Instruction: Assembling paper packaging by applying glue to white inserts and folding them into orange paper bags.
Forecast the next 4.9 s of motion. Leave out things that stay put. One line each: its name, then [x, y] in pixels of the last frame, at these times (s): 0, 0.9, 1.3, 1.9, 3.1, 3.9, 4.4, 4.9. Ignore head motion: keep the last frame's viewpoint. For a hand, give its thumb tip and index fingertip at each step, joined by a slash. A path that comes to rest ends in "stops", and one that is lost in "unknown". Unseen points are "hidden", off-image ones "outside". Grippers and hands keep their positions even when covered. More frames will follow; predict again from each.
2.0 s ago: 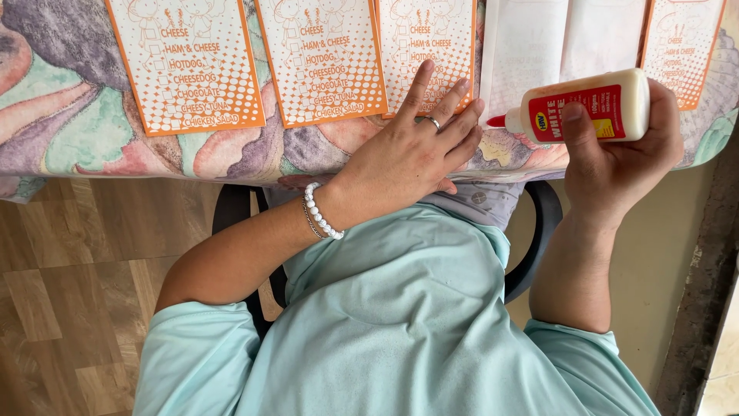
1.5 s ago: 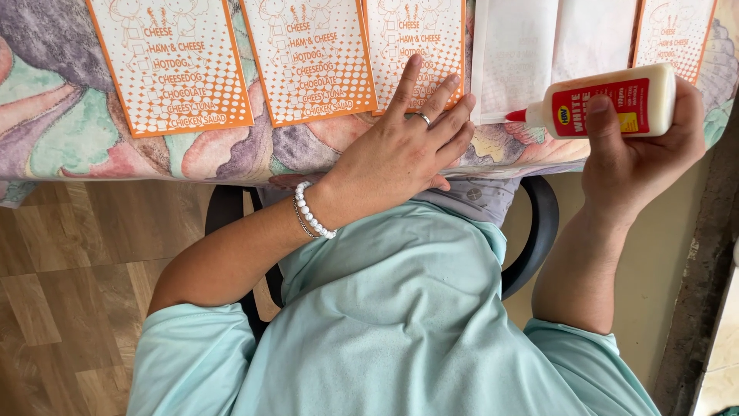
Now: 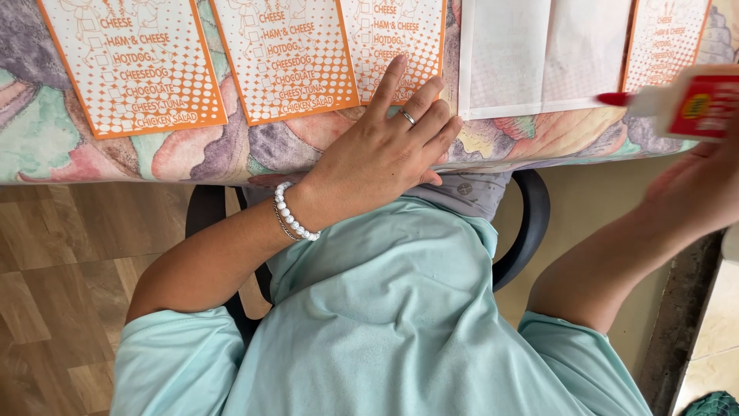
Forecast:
white glue bottle with red tip: hidden [562, 39] outside outside [738, 106] outside stops
orange and white Waffle Haus paper bag: [545, 44] [545, 44] [545, 44] [545, 44] [518, 40] [626, 80] [615, 23] outside
left hand: [437, 182]/[455, 117] [444, 147]/[444, 117] [429, 144]/[437, 122] [431, 135]/[443, 115] outside outside [648, 28]/outside outside

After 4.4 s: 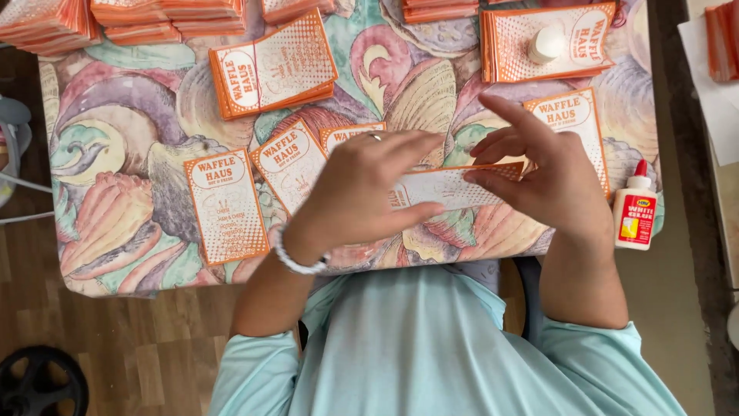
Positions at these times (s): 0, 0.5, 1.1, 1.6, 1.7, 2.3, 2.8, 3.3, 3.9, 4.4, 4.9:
orange and white Waffle Haus paper bag: [455, 187] [466, 164] [483, 176] [492, 195] [492, 190] [466, 177] [425, 154] [422, 157] [459, 168] [468, 174] [472, 178]
left hand: [434, 205]/[445, 148] [439, 156]/[430, 128] [449, 153]/[449, 146] [458, 162]/[456, 154] [457, 160]/[456, 154] [458, 159]/[463, 155] [372, 136]/[373, 133] [440, 163]/[429, 120] [372, 149]/[369, 144] [390, 160]/[386, 150] [397, 163]/[394, 162]
right hand: [469, 178]/[485, 99] [493, 150]/[551, 87] [518, 158]/[606, 103] [543, 167]/[617, 109] [544, 166]/[611, 113] [472, 155]/[480, 154] [568, 144]/[561, 101] [449, 149]/[488, 68] [533, 167]/[578, 103] [542, 149]/[608, 109] [545, 142]/[605, 111]

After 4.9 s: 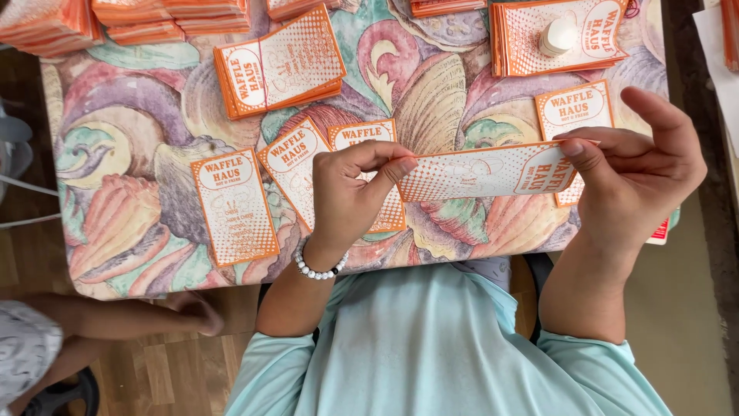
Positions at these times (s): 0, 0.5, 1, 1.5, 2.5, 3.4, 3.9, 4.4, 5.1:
orange and white Waffle Haus paper bag: [487, 172] [483, 156] [467, 181] [463, 177] [469, 209] [425, 223] [462, 259] [570, 197] [580, 142]
left hand: [413, 158]/[410, 157] [416, 153]/[417, 153] [423, 168]/[421, 169] [393, 166]/[394, 169] [406, 198]/[404, 196] [344, 216]/[339, 216] [369, 239]/[365, 236] [436, 237]/[428, 201] [412, 201]/[409, 209]
right hand: [564, 133]/[628, 100] [553, 140]/[586, 98] [495, 152]/[500, 153] [547, 158]/[579, 87] [539, 175]/[546, 160] [684, 209]/[656, 204] [577, 234]/[590, 201] [588, 183]/[640, 143] [651, 132]/[715, 100]

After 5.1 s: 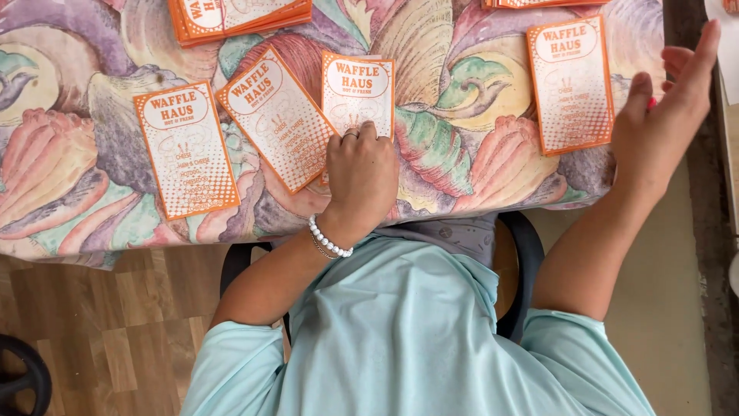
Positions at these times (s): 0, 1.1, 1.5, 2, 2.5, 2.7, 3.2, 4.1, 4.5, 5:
white glue bottle with red tip: [651, 106] [651, 106] [651, 106] [651, 106] [651, 106] [651, 106] [651, 106] [509, 165] [162, 169] [186, 166]
orange and white Waffle Haus paper bag: [359, 104] [357, 116] [354, 109] [439, 94] [434, 114] [429, 112] [440, 110] stops
orange and white Waffle Haus paper bag: [277, 118] [293, 130] stops
left hand: [387, 151]/[383, 161] [299, 167]/[303, 144] [394, 170]/[385, 152] [427, 130]/[422, 114] [384, 166]/[389, 153] [391, 180]/[396, 162] [369, 197]/[376, 175] [362, 213]/[373, 189] stops
right hand: [641, 76]/[714, 27] [382, 143]/[393, 80] [415, 141]/[414, 128] [439, 159]/[468, 116] [501, 151]/[464, 121] [471, 158]/[450, 140] [589, 169]/[652, 137] [641, 161]/[632, 147] [420, 172]/[440, 139] [406, 162]/[425, 138]

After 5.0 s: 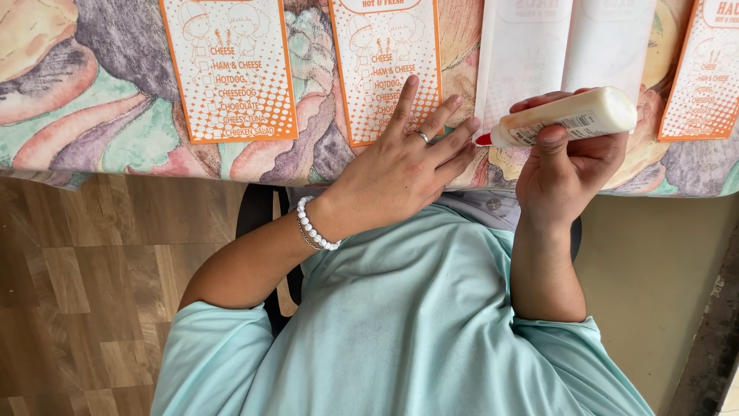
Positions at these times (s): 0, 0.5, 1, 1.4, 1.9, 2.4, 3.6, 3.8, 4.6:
white glue bottle with red tip: [566, 118] [583, 118] [636, 122] [688, 128] [716, 130] [617, 105] [567, 3] outside outside
left hand: [460, 177]/[474, 149] [462, 177]/[478, 146] [457, 176]/[475, 149] [456, 178]/[473, 151] [451, 177]/[466, 151] [459, 171]/[472, 147] [447, 159]/[457, 138] stops
right hand: [555, 128]/[575, 99] [570, 124]/[595, 103] [634, 119]/[661, 108] [696, 120]/[726, 113] outside [616, 106]/[640, 86] outside outside outside

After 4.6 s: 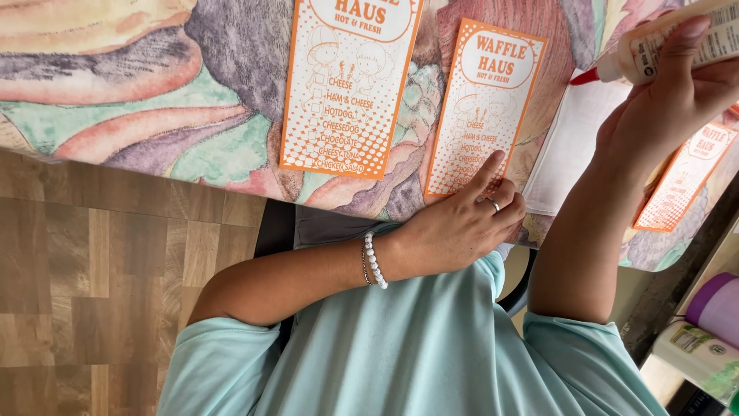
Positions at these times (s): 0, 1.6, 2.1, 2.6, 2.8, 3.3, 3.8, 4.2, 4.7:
white glue bottle with red tip: [676, 44] [685, 255] [685, 244] [710, 260] stops
orange and white Waffle Haus paper bag: [580, 136] [580, 136] [569, 143] [624, 232] [635, 281] [593, 276] [667, 257] [672, 255] [667, 278]
right hand: [700, 23]/[700, 34] [691, 253]/[682, 266] [688, 252]/[697, 259] outside [672, 282]/[666, 237] [660, 284]/[658, 267] [720, 313]/outside [708, 264]/outside [731, 284]/outside

